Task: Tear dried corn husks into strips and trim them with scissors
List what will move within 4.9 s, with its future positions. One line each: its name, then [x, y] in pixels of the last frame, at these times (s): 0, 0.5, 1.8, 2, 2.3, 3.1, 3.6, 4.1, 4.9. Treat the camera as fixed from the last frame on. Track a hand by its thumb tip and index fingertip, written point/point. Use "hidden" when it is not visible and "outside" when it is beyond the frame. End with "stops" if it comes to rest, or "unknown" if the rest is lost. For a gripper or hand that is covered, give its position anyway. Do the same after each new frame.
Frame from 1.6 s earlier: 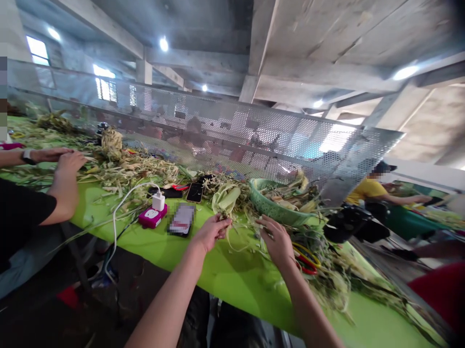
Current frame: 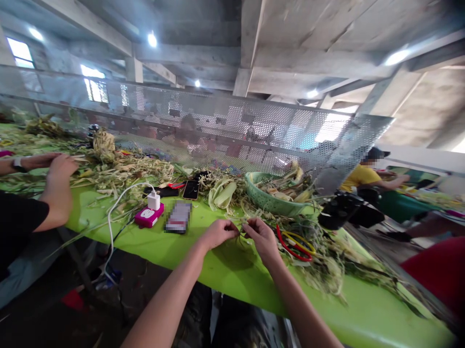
corn husk strip bundle: [240, 230] [243, 230] [235, 226] [235, 227] [232, 226] [242, 225] stops
left hand: [240, 235]/[239, 234] [242, 233]/[241, 232] [234, 221]/[233, 221] [235, 221]/[233, 221] [235, 221]/[232, 221] [246, 231]/[246, 229] [243, 234]/[244, 231] [245, 232]/[246, 227] [242, 226]/[242, 226]
right hand: [243, 225]/[247, 227] [245, 223]/[249, 227] [238, 228]/[240, 231] [237, 231]/[239, 228] [233, 236]/[236, 235] [246, 223]/[244, 222] [243, 224]/[246, 230] stops

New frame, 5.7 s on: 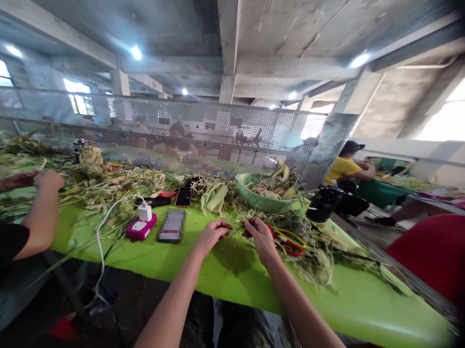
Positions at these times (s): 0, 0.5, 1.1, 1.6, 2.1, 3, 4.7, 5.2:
corn husk strip bundle: [239, 228] [244, 227] [244, 223] [240, 229] [234, 229] [229, 226] [223, 225] [219, 221]
red-handled scissors: [283, 246] [283, 246] [283, 246] [283, 246] [283, 246] [283, 246] [276, 239] [292, 233]
left hand: [229, 230]/[231, 229] [225, 227]/[226, 229] [214, 217]/[215, 217] [238, 236]/[238, 238] [235, 228]/[232, 228] [225, 219]/[224, 218] [223, 221]/[225, 220] [220, 217]/[220, 217]
right hand: [244, 221]/[247, 225] [250, 218]/[250, 223] [250, 219]/[251, 222] [244, 221]/[244, 225] [237, 225]/[236, 226] [232, 230]/[233, 232] [289, 244]/[283, 238] [294, 232]/[286, 218]

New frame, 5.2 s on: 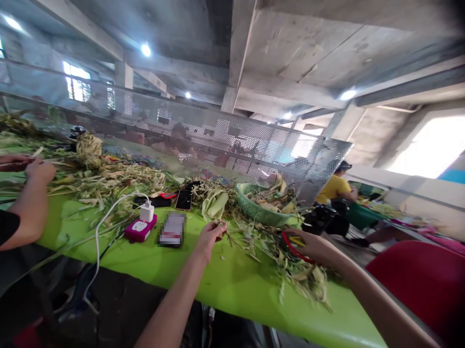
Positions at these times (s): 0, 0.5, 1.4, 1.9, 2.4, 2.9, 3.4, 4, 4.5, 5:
corn husk strip bundle: [225, 229] [223, 229] [224, 226] [223, 226] [223, 226] [221, 229] [227, 233] [230, 239] [235, 240] [240, 240]
red-handled scissors: [292, 247] [277, 254] hidden hidden [242, 258] [267, 243] [275, 254] [280, 256] stops
left hand: [226, 225]/[225, 225] [224, 223]/[224, 225] [224, 221]/[222, 223] [223, 221]/[222, 223] [222, 222]/[222, 223] [219, 224]/[223, 223] [235, 236]/[231, 231] [234, 233]/[230, 234] [239, 235]/[235, 236] [241, 243]/[239, 240]
right hand: [294, 246]/[286, 232] [264, 245]/[258, 231] unknown

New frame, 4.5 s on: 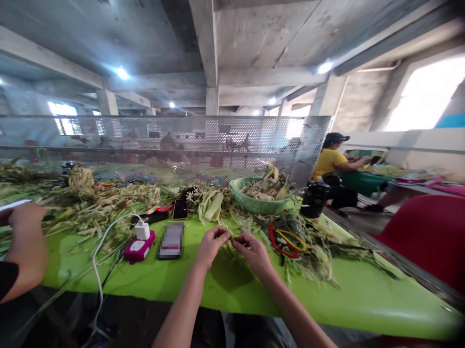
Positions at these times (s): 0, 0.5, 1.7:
left hand: [231, 233]/[229, 235] [235, 240]/[235, 237] [238, 241]/[234, 241]
right hand: [233, 241]/[237, 245] [239, 237]/[239, 235] [238, 236]/[240, 238]

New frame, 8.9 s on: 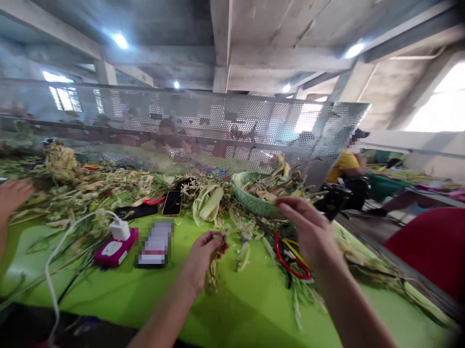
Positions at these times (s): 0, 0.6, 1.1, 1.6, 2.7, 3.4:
corn husk strip bundle: [222, 242] [226, 239] [229, 238] [226, 239] [248, 226] [272, 221]
left hand: [224, 237]/[223, 237] [231, 241]/[227, 237] [227, 239]/[226, 237] [231, 246]/[225, 241] [211, 228]/[215, 231] [220, 239]/[223, 235]
right hand: [282, 204]/[279, 199] [229, 229]/[231, 232] [234, 224]/[232, 229] [229, 230]/[235, 236] [255, 219]/[257, 221] [278, 214]/[278, 216]

